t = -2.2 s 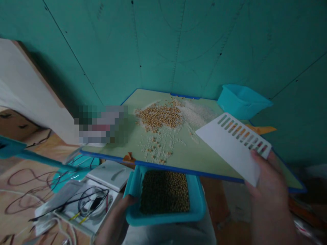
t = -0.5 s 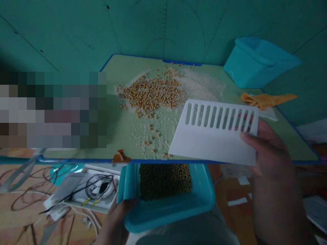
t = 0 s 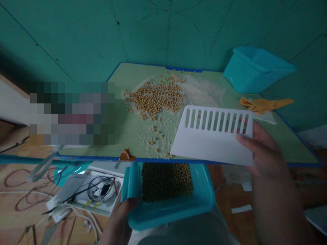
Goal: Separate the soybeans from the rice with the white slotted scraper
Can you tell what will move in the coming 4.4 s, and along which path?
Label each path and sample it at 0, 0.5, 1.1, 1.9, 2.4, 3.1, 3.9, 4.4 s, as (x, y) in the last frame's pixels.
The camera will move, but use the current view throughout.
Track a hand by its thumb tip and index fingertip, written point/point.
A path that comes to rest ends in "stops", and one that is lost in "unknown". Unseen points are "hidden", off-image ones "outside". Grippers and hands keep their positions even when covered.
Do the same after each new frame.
white slotted scraper: (215, 135) (214, 135) (214, 137) (219, 140) (210, 140) (214, 139) stops
left hand: (138, 196)/(137, 177) (138, 196)/(138, 175) (139, 195)/(140, 176) (139, 196)/(136, 175) (138, 198)/(134, 173) (138, 197)/(139, 176) (139, 197)/(142, 190) (139, 197)/(142, 184)
right hand: (235, 134)/(234, 120) (237, 135)/(235, 119) (237, 136)/(235, 119) (242, 143)/(245, 127) (234, 145)/(236, 127) (239, 144)/(242, 126) (238, 140)/(241, 125) (239, 142)/(239, 124)

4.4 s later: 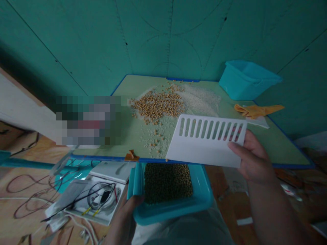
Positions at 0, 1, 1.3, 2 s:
white slotted scraper: (207, 140) (201, 137) (195, 139) (187, 136)
teal plastic tub containing beans: (170, 191) (162, 190) (161, 191) (157, 191)
left hand: (142, 194)/(144, 183) (135, 194)/(137, 182) (133, 194)/(132, 195) (127, 197)/(130, 191)
right hand: (230, 143)/(230, 127) (222, 139)/(223, 125) (217, 141)/(218, 127) (208, 138)/(208, 123)

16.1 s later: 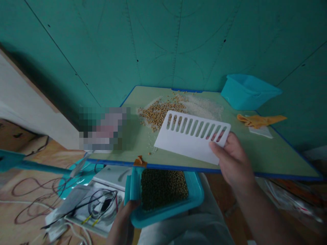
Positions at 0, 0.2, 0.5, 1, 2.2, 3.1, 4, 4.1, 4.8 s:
white slotted scraper: (193, 137) (182, 135) (179, 142) (185, 146) (187, 145) (210, 133) (205, 139) (203, 140) (193, 144)
teal plastic tub containing beans: (164, 195) (163, 195) (156, 195) hidden (157, 194) (158, 196) (160, 195) (161, 195) (163, 195)
left hand: (138, 196)/(141, 184) (136, 197)/(140, 190) (130, 197)/(132, 181) unknown
right hand: (212, 143)/(214, 133) (202, 140)/(202, 131) (201, 143)/(199, 135) (208, 149)/(206, 140) (209, 146)/(208, 137) (226, 139)/(230, 130) (224, 143)/(227, 134) (222, 145)/(224, 134) (214, 153)/(213, 138)

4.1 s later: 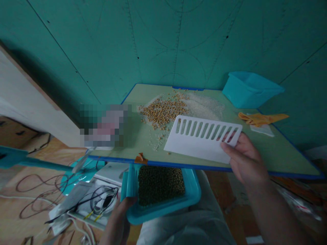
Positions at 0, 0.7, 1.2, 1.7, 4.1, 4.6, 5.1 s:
white slotted scraper: (203, 138) (193, 142) (204, 139) (228, 126) (189, 114) (188, 119) (184, 124)
teal plastic tub containing beans: (161, 192) (163, 192) (164, 193) (164, 193) hidden hidden (171, 194)
left hand: (137, 194)/(136, 177) (138, 194)/(139, 180) (140, 194)/(143, 181) (140, 194)/(140, 180) unknown
right hand: (222, 143)/(224, 132) (214, 150)/(213, 136) (220, 147)/(222, 136) (240, 135)/(250, 121) (203, 112)/(203, 106) (202, 115)/(201, 109) (201, 120)/(199, 114)

